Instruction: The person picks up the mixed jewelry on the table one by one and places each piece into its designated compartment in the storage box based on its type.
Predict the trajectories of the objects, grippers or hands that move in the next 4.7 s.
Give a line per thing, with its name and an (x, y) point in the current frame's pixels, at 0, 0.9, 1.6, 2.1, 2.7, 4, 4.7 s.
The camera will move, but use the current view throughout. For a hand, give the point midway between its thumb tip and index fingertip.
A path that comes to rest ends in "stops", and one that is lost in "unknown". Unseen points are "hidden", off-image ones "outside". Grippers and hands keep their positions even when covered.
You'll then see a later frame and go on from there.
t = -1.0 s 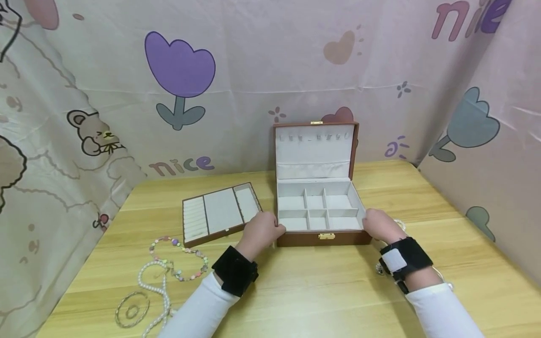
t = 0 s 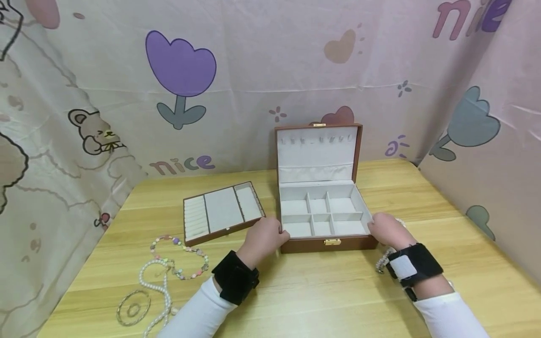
flat jewelry tray: (223, 210) (223, 210) (224, 214) (232, 218) (233, 221) stops
left hand: (275, 241) (164, 236) (172, 239) (179, 240) (178, 244) (194, 232) (273, 240)
right hand: (369, 228) (248, 228) (249, 235) (255, 245) (258, 248) (263, 239) (372, 230)

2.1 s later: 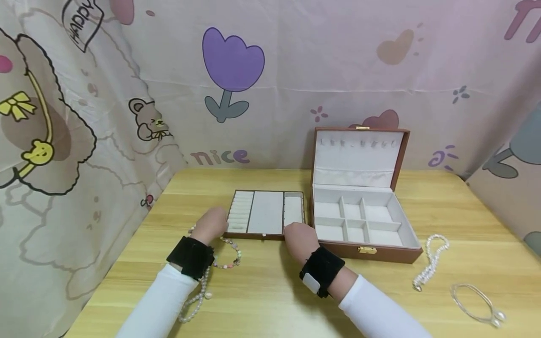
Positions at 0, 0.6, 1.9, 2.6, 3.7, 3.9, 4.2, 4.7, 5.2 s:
white pearl necklace: (432, 261) (432, 261) (432, 261) (432, 261) (432, 261) (432, 261) (442, 261) (449, 274) (446, 266)
left hand: (215, 228) (215, 232) (230, 222) (307, 239) (308, 237) (328, 239) (373, 269) (393, 265) (391, 256)
right hand: (288, 242) (291, 245) (298, 237) (414, 241) (417, 240) (428, 247) (427, 269) (427, 274) (409, 263)

